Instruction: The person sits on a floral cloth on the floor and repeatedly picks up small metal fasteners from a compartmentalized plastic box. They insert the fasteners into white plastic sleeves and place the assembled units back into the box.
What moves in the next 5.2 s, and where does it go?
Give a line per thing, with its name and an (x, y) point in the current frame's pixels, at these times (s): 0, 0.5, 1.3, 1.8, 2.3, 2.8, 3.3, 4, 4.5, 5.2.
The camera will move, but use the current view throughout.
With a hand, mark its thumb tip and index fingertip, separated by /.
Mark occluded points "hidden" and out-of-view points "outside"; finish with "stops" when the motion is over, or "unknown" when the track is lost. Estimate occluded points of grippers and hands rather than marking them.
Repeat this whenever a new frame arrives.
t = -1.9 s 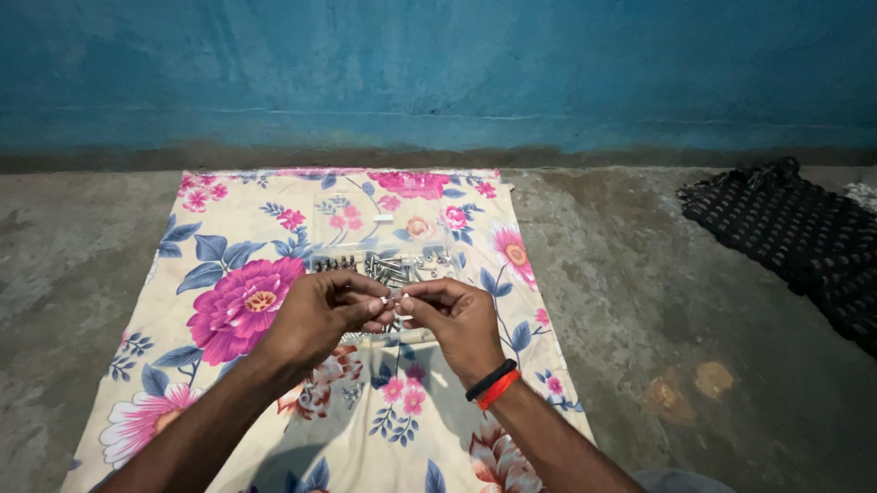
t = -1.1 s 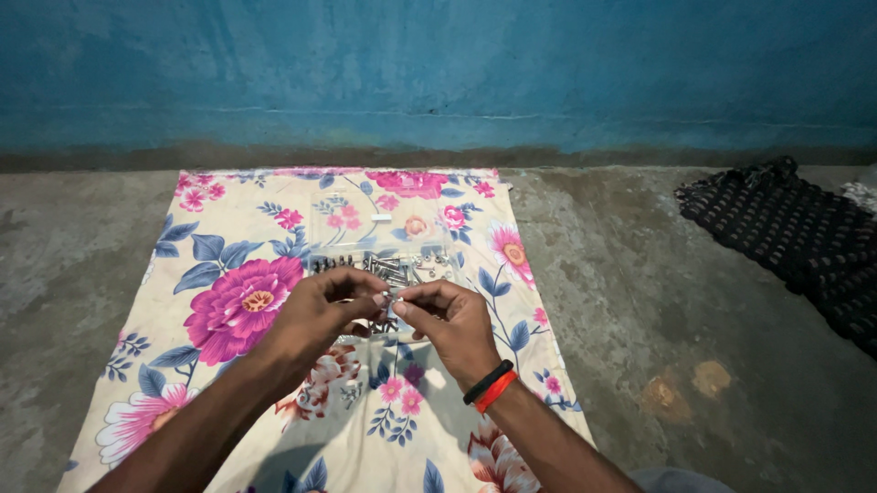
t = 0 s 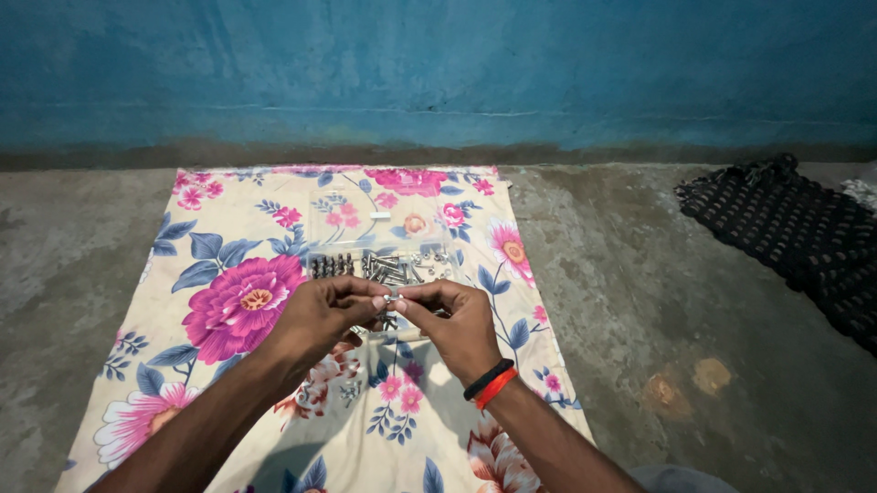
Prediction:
small metal fastener with white sleeve: (392, 297) (390, 298) (391, 300) (387, 300) (443, 272) hidden hidden hidden hidden hidden
left hand: (380, 305)/(387, 300) (379, 305)/(384, 302) (381, 306)/(381, 304) (380, 310)/(376, 301) (378, 319)/(376, 280) (361, 347)/(362, 289) (341, 344)/(325, 296) (371, 369)/(356, 312) (220, 417)/(210, 406) (254, 414)/(246, 395)
right hand: (400, 306)/(399, 296) (400, 307)/(400, 299) (404, 305)/(402, 296) (399, 301)/(393, 292) (454, 272)/(450, 264) (465, 279)/(462, 257) (492, 358)/(485, 349) (503, 414)/(498, 406) (394, 408)/(388, 396) (326, 422)/(319, 417)

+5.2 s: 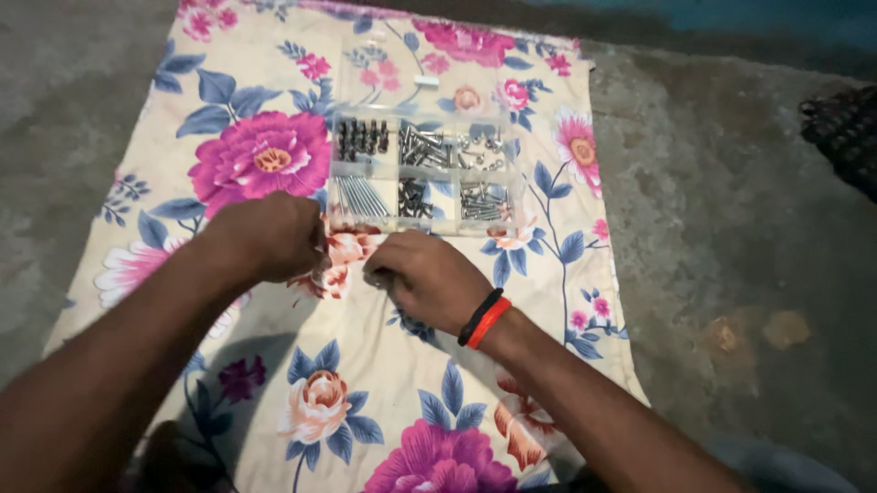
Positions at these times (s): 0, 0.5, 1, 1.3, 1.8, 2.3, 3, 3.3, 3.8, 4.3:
small metal fastener with white sleeve: hidden hidden hidden hidden hidden hidden hidden (399, 247) (446, 222) hidden
left hand: (310, 263)/(301, 247) (330, 284)/(329, 267) (326, 285)/(323, 277) (326, 288)/(322, 274) (319, 278)/(319, 261) (318, 267)/(312, 255) (324, 268)/(313, 249) (391, 257)/(375, 259) (427, 229)/(432, 226) (402, 260)/(395, 246)
right hand: (380, 277)/(373, 271) (411, 271)/(400, 263) (402, 284)/(401, 276) (395, 293)/(383, 259) (406, 284)/(401, 273) (407, 282)/(407, 273) (402, 280)/(397, 269) (405, 256)/(399, 233) (455, 226)/(452, 220) (510, 196)/(514, 172)

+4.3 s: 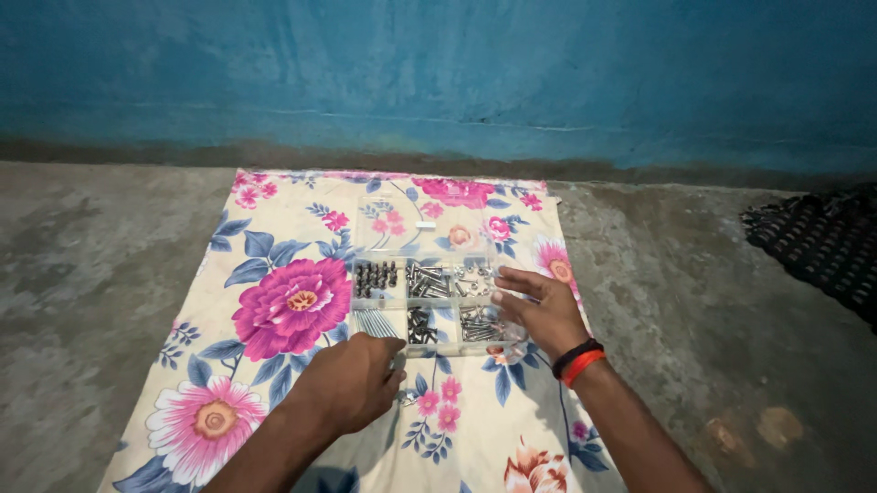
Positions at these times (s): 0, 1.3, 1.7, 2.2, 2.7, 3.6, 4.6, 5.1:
bunch of small white clips with nails: hidden (404, 387) (403, 386) hidden hidden hidden (421, 374) (419, 385)
left hand: (402, 374)/(395, 359) (337, 380)/(331, 366) (349, 374)/(346, 370) (349, 373)/(345, 371) (350, 384)/(348, 387) (382, 370)/(380, 371) (412, 360)/(402, 333) (347, 385)/(346, 381)
right hand: (500, 300)/(502, 276) (414, 392)/(406, 380) (413, 390)/(408, 384) (409, 402)/(399, 393) (410, 397)/(411, 392) (404, 400)/(403, 394) (434, 352)/(411, 359) (402, 399)/(406, 394)

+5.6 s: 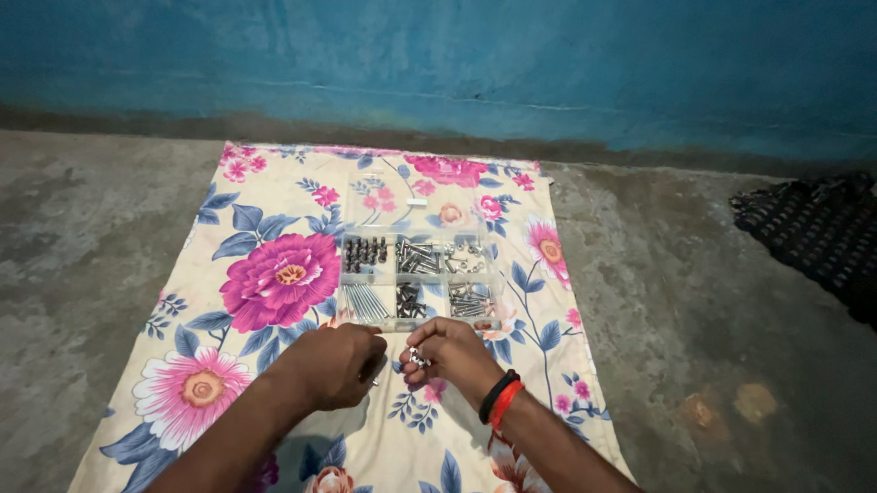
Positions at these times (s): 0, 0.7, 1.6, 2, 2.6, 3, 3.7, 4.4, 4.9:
bunch of small white clips with nails: (418, 357) (424, 356) (418, 338) (415, 330) (425, 319) (418, 322) (423, 314) (479, 268) hidden
left hand: (367, 373)/(365, 370) (377, 394)/(374, 391) (412, 329)/(408, 313) (412, 335)/(408, 314) (408, 330)/(405, 312) (409, 335)/(409, 309) (411, 331)/(407, 302) (409, 362)/(410, 339) (410, 364)/(406, 350)
right hand: (423, 350)/(414, 342) (428, 339)/(414, 341) (424, 327)/(407, 315) (430, 326)/(408, 313) (438, 319)/(420, 309) (429, 330)/(409, 312) (443, 316)/(427, 305) (496, 277)/(483, 261) (511, 277)/(492, 250)

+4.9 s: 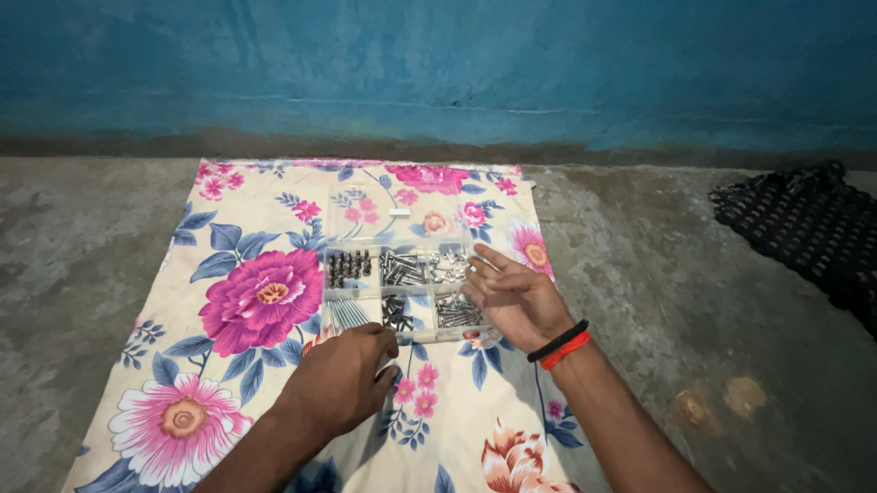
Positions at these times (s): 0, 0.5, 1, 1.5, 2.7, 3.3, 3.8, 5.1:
left hand: (394, 372)/(390, 357) (438, 489)/(432, 446) outside/(436, 476) (371, 468)/(392, 419) (295, 356)/(319, 328) (346, 359)/(342, 348) (349, 360)/(342, 363) (358, 335)/(370, 331)
right hand: (496, 276)/(475, 249) (544, 332)/(526, 273) (536, 424)/(519, 367) (508, 401)/(495, 353) (488, 350)/(494, 349) (495, 357)/(503, 354) (496, 359)/(502, 358) (496, 354)/(514, 340)

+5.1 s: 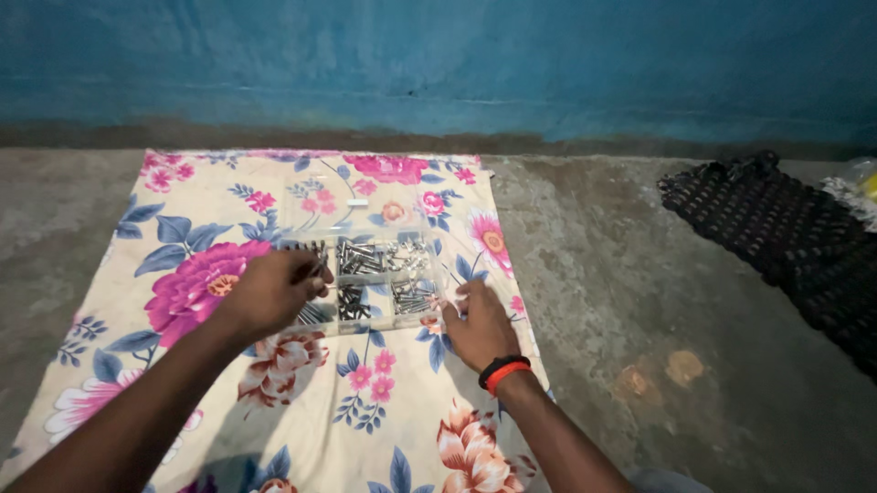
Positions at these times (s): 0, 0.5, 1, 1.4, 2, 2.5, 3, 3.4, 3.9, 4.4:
long steel nail: (317, 271) (383, 329) (341, 333) (352, 316) (379, 326) hidden hidden hidden hidden hidden
left hand: (318, 288)/(330, 285) (386, 341)/(397, 359) (348, 337)/(365, 348) (353, 324)/(374, 319) (376, 345)/(377, 337) (304, 317)/(322, 299) (301, 312)/(320, 303) (308, 310)/(306, 314) (302, 319)/(304, 320) (309, 326)/(311, 312)
right hand: (446, 304)/(463, 293) (403, 324)/(385, 316) (409, 317)/(408, 304) (420, 311)/(416, 304) (382, 348)/(386, 343) (376, 360)/(369, 350) (388, 352)/(380, 344) stops

